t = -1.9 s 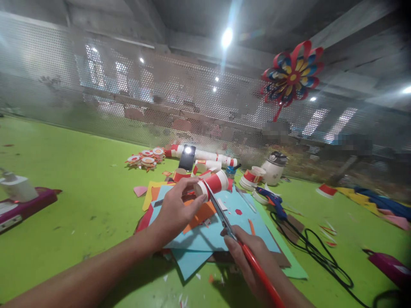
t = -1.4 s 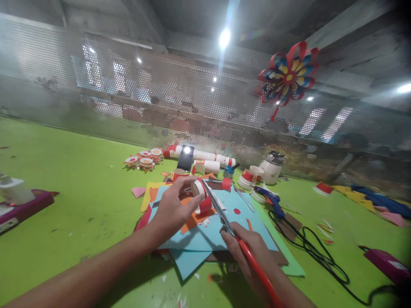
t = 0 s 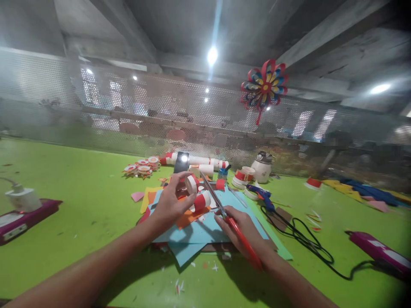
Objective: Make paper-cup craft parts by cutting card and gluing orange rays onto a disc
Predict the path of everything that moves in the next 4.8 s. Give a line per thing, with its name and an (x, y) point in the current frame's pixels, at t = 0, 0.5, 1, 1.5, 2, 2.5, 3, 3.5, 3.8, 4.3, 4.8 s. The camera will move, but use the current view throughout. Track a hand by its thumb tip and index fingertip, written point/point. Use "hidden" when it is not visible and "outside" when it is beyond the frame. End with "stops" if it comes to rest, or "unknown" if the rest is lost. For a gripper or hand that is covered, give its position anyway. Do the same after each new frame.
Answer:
red-handled scissors: (229, 219) (226, 222) (225, 222) (227, 221) (227, 221) (228, 218) (219, 216) (221, 223) (222, 225) stops
small round paper cup base: (191, 185) (193, 185) (193, 186) (188, 183) (188, 182) (187, 180) (184, 177) (185, 180) stops
left hand: (197, 194)/(193, 176) (196, 194)/(189, 168) (196, 197)/(196, 176) (187, 181)/(189, 173) (186, 180)/(189, 173) (185, 177)/(187, 171) (186, 176)/(185, 169) (187, 179)/(186, 170) (187, 179)/(187, 171) (188, 180)/(192, 179) (188, 181)/(192, 180)
right hand: (218, 217)/(218, 221) (218, 220)/(215, 219) (219, 221)/(214, 215) (219, 218)/(216, 217) (219, 218)/(215, 214) (219, 215)/(216, 213) (206, 214)/(205, 210) (210, 221)/(209, 216) (213, 222)/(211, 213) (216, 222)/(209, 213) (218, 225)/(210, 216)

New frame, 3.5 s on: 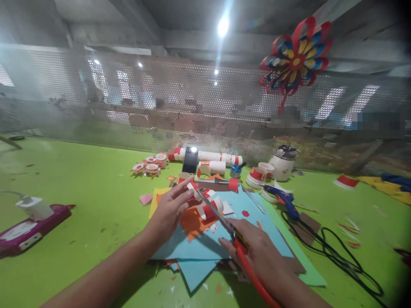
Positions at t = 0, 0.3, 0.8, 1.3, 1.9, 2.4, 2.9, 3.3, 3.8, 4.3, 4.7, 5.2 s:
left hand: (195, 190)/(194, 175) (195, 190)/(196, 177) (197, 191)/(202, 188) (197, 192)/(201, 189) (201, 194)/(203, 188) (199, 193)/(202, 186) (196, 191)/(197, 183) (196, 192)/(198, 184) (197, 191)/(200, 188) (196, 191)/(200, 189) (196, 191)/(199, 187) (199, 193)/(200, 185)
right hand: (224, 239)/(223, 230) (227, 239)/(225, 225) (230, 239)/(222, 225) (232, 242)/(223, 228) (238, 245)/(224, 227) (237, 245)/(223, 230) (241, 244)/(227, 223) (234, 248)/(224, 229) (232, 246)/(222, 248) (230, 247)/(222, 251) (231, 248)/(222, 250) (231, 247)/(220, 247)

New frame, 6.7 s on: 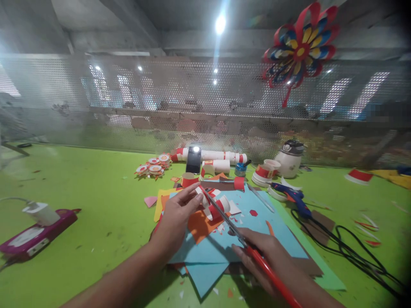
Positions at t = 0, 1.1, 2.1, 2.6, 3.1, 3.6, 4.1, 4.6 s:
right hand: (236, 247)/(233, 250) (233, 247)/(235, 257) (238, 244)/(229, 244) (243, 250)/(238, 256) (242, 249)/(232, 251) (247, 253)/(240, 259) (242, 248)/(229, 242) (243, 247)/(230, 239)

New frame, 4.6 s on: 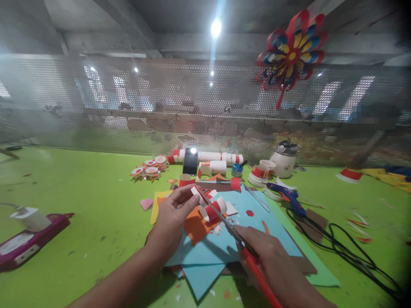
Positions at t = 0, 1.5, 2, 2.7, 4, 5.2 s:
right hand: (239, 248)/(227, 240) (241, 251)/(229, 246) (239, 248)/(227, 242) (240, 248)/(228, 244) (245, 247)/(229, 232) (243, 247)/(231, 244)

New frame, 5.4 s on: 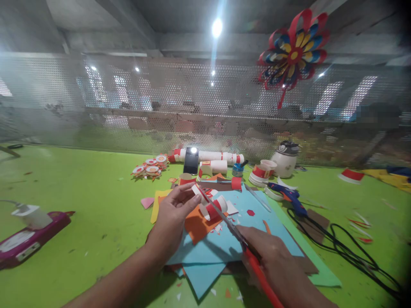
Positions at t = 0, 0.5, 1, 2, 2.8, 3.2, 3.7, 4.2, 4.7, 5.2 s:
right hand: (244, 247)/(234, 246) (244, 248)/(228, 234) (242, 246)/(230, 241) (237, 245)/(229, 239) (239, 249)/(224, 231) (238, 248)/(224, 232) (234, 249)/(225, 239) (232, 251)/(225, 235) (230, 252)/(228, 246) (233, 250)/(224, 240)

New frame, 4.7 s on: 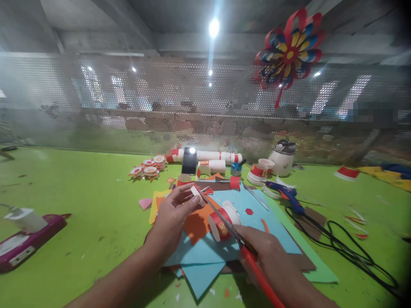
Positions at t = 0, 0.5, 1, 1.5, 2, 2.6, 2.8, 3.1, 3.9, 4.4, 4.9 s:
right hand: (229, 251)/(226, 245) (232, 249)/(222, 239) (235, 248)/(222, 240) (234, 248)/(224, 247) (236, 249)/(228, 257) (238, 250)/(224, 242) (237, 251)/(229, 249) (234, 250)/(225, 248) (230, 251)/(224, 240) (233, 249)/(226, 246) (234, 250)/(225, 245)

